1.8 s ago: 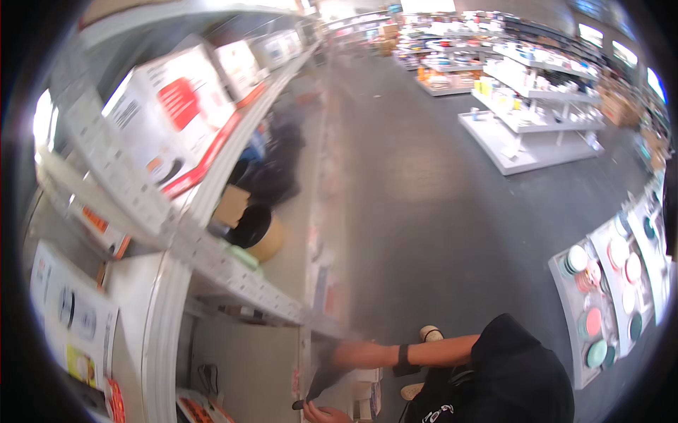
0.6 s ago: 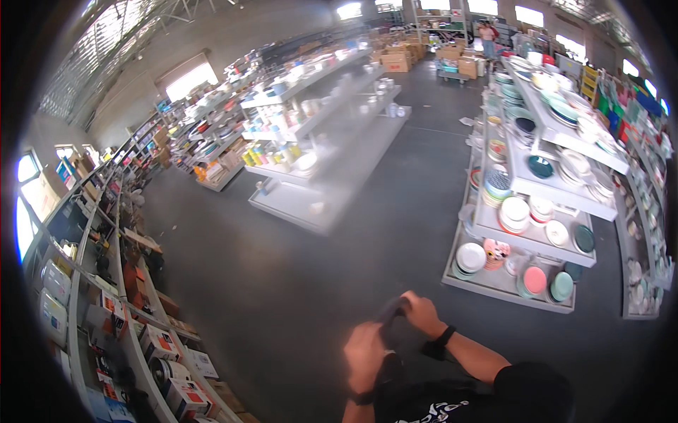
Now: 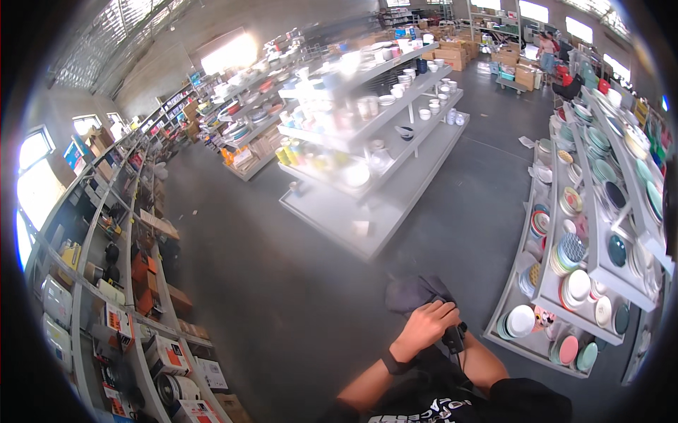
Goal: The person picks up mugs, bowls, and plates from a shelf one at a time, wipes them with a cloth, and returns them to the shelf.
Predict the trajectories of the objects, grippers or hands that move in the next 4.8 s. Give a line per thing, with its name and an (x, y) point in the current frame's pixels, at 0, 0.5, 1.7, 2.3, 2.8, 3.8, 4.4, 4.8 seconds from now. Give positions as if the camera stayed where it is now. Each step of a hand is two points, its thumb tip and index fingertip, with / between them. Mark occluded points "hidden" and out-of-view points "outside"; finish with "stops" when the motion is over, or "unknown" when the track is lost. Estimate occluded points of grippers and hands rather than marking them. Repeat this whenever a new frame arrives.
gray and blue cloth: (416, 294) (420, 189) (404, 124) (384, 127) hidden hidden hidden (378, 102)
stack of cream patterned cups: hidden hidden (352, 137) (372, 114) (367, 112) (379, 103) (377, 101) (362, 94)
left hand: (449, 322)/(456, 313) (410, 230)/(416, 218) (363, 135)/(345, 135) (385, 114)/(363, 110) (387, 111)/(353, 109) (393, 104)/(364, 98) (378, 103)/(366, 103) (372, 87)/(347, 102)
right hand: (433, 287)/(422, 285) (432, 187)/(419, 183) (414, 116)/(403, 120) (389, 129)/(383, 133) unknown

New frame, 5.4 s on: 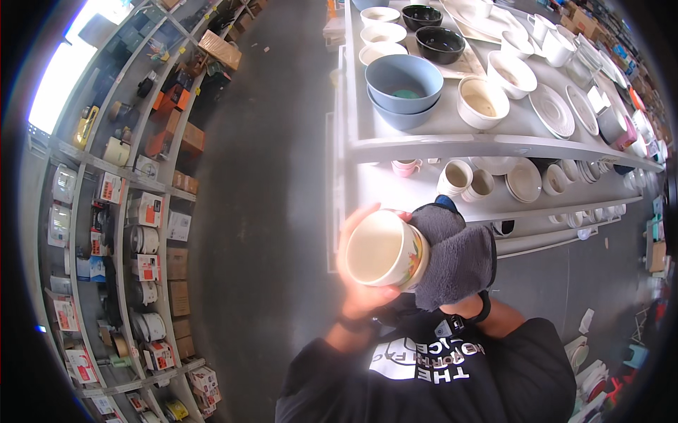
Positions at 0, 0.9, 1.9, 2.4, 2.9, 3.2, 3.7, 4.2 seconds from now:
gray and blue cloth: (453, 257) (458, 252) (466, 222) (468, 229) (473, 229) (466, 215) (462, 223) (480, 236)
stack of cream patterned cups: (387, 252) (388, 233) (394, 213) (398, 215) (411, 221) (422, 241) (417, 235) (377, 202)
left hand: (400, 294)/(370, 202) (418, 266)/(371, 195) (413, 274)/(368, 196) (429, 274)/(377, 204) (447, 273)/(398, 218) (420, 263)/(407, 212) (415, 255)/(411, 231) (391, 220)/(369, 187)
right hand: (414, 274)/(423, 235) (419, 268)/(425, 219) (449, 255)/(448, 206) (445, 264)/(440, 217) (443, 247)/(443, 209) (434, 249)/(434, 212) (437, 236)/(434, 213) (476, 239)/(483, 227)

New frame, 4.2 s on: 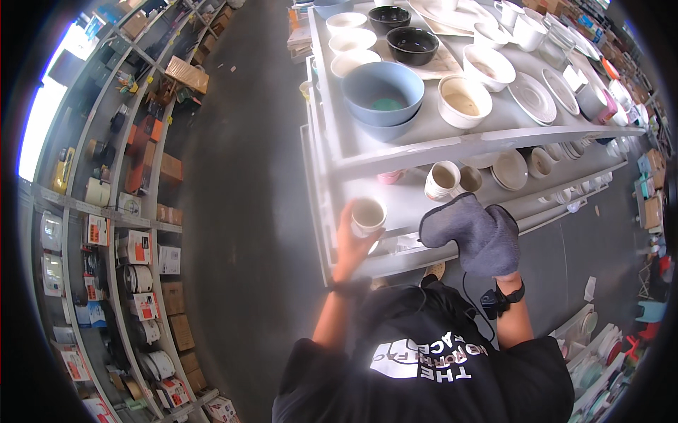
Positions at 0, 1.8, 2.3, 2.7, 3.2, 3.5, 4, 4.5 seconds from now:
gray and blue cloth: (475, 234) (530, 244) (514, 236) (477, 270) (482, 244) (472, 243) (496, 252) (491, 254)
stack of cream patterned cups: (367, 218) (383, 198) stops
stack of cream patterned cups: (442, 181) (452, 179) (491, 236) (529, 272) (517, 284) (509, 290) (528, 253) (505, 263)
left hand: (382, 230)/(355, 200) (445, 197)/(425, 172) (452, 265)/(447, 224) (471, 297)/(477, 244) (457, 297)/(449, 247) (454, 295)/(442, 246) (456, 300)/(447, 230) (447, 275)/(424, 225)
right hand: (471, 238)/(477, 225) (554, 273)/(549, 247) (489, 242)/(495, 214) (449, 291)/(446, 270) (459, 269)/(462, 247) (457, 269)/(459, 247) (462, 261)/(465, 237) (459, 263)/(462, 237)

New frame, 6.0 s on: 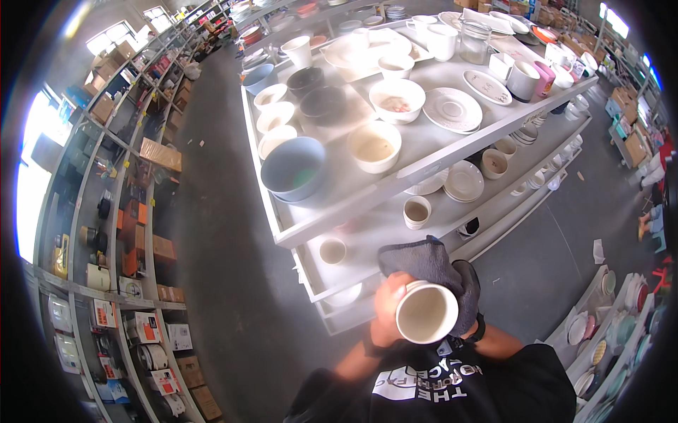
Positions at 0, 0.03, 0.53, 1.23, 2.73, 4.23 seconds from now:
gray and blue cloth: (441, 271) (438, 271) (462, 258) (500, 252) (524, 227) (461, 245)
stack of cream patterned cups: (426, 312) (425, 317) (409, 272) (385, 229) (381, 223) (381, 223)
short stack of cream cups: (416, 213) (416, 213) (416, 213) (416, 213) (418, 207) (470, 244)
left hand: (431, 315)/(420, 287) (425, 311)/(420, 294) (427, 281)/(393, 248) (405, 235)/(372, 222) (422, 220)/(406, 200) (471, 300)/(442, 251)
right hand: (432, 295)/(433, 266) (432, 295)/(433, 266) (463, 279)/(463, 247) (526, 256)/(511, 226) (544, 226)/(527, 207) (441, 291)/(443, 277)

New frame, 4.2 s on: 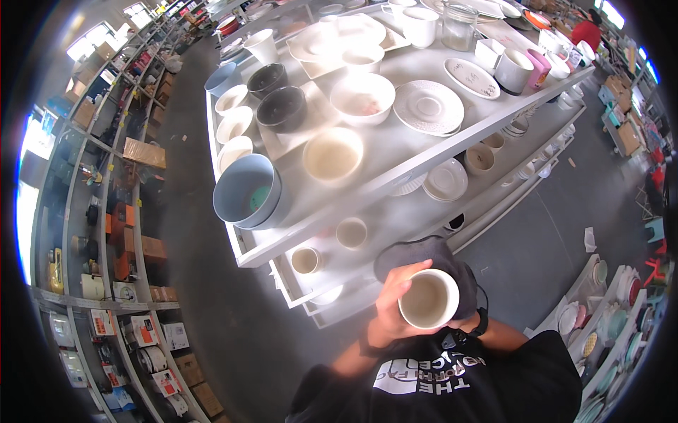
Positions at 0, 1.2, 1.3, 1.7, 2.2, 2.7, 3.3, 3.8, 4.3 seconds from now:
gray and blue cloth: (436, 259) (491, 264) (495, 263) (500, 275) (494, 270) (491, 276) (496, 286) (498, 270) (503, 281)
short stack of cream cups: (428, 299) (457, 266) (460, 266) (470, 281) (469, 264) (465, 271) (470, 293) (469, 263) (470, 286)
left hand: (445, 319)/(410, 276) (467, 277)/(453, 247) (473, 281)/(456, 243) (484, 301)/(446, 231) (464, 279)/(479, 255) (473, 287)/(469, 244) (486, 314)/(447, 240) (477, 276)/(482, 250) (488, 304)/(438, 225)
right hand: (414, 308)/(417, 293) (467, 297)/(463, 264) (473, 290)/(465, 265) (479, 292)/(471, 285) (475, 314)/(462, 279) (467, 295)/(457, 278) (468, 308)/(464, 287) (474, 294)/(471, 280) (478, 295)/(468, 285)

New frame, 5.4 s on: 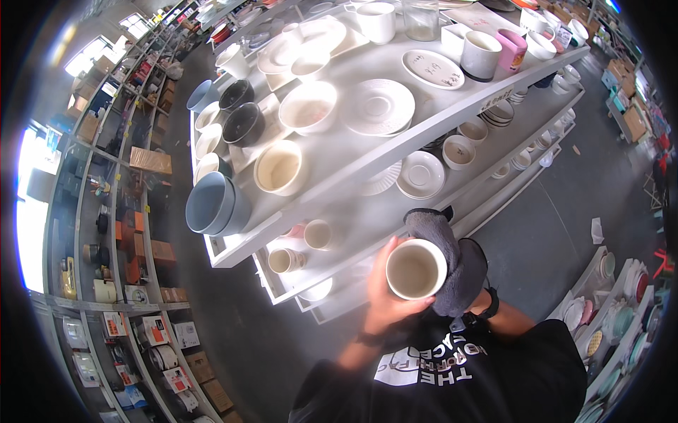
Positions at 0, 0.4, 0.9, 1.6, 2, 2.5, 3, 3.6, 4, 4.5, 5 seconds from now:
gray and blue cloth: (456, 262) (445, 253) (459, 246) (499, 229) (502, 233) (525, 228) (539, 217) (544, 210) (539, 207) (493, 202) (496, 212)
short stack of cream cups: (415, 270) (418, 292) (391, 241) (373, 205) stops
white saucer: (420, 174) (420, 174) (420, 174) (420, 174) (420, 174) (420, 174) (420, 174) (420, 177) (437, 176) (480, 190) (482, 209)
left hand: (436, 298)/(387, 238) (402, 281)/(392, 243) (417, 261)/(379, 225) (389, 214)/(360, 203) (388, 215)/(351, 205) (415, 213)/(408, 204) (409, 201)/(398, 199) (400, 206)/(394, 211) (404, 203)/(411, 214) (448, 218)/(443, 227) (455, 233)/(441, 203)
right hand: (432, 288)/(429, 253) (416, 290)/(411, 254) (429, 266)/(434, 220) (516, 249)/(504, 216) (532, 240)/(508, 214) (548, 239)/(532, 209) (564, 229)/(544, 204) (556, 220)/(542, 193) (547, 218)/(533, 192) (476, 210)/(477, 199) (484, 203)/(480, 191)

